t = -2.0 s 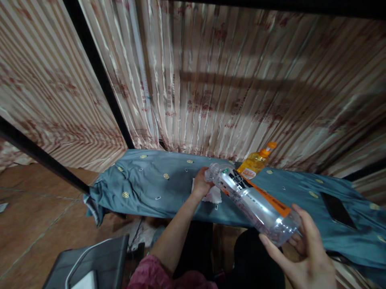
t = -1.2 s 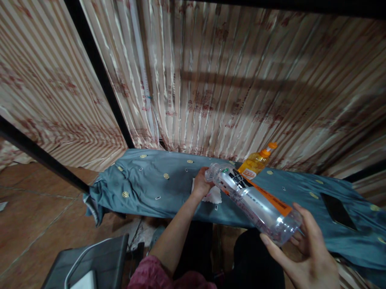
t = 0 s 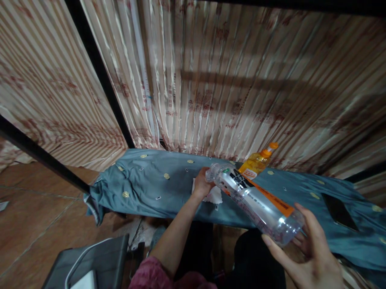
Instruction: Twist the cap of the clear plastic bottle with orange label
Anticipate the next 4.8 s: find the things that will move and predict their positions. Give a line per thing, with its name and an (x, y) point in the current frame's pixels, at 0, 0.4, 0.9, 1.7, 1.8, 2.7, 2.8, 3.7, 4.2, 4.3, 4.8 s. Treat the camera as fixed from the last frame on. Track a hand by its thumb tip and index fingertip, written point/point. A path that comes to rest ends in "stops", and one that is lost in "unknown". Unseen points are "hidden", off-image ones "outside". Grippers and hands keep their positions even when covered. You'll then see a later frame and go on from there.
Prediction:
right hand: (265, 234)/(298, 203) (266, 235)/(298, 203) (266, 235)/(298, 204) (266, 234)/(300, 204) (265, 234)/(298, 204) (265, 233)/(298, 204) (265, 233)/(297, 204) (265, 239)/(298, 210) stops

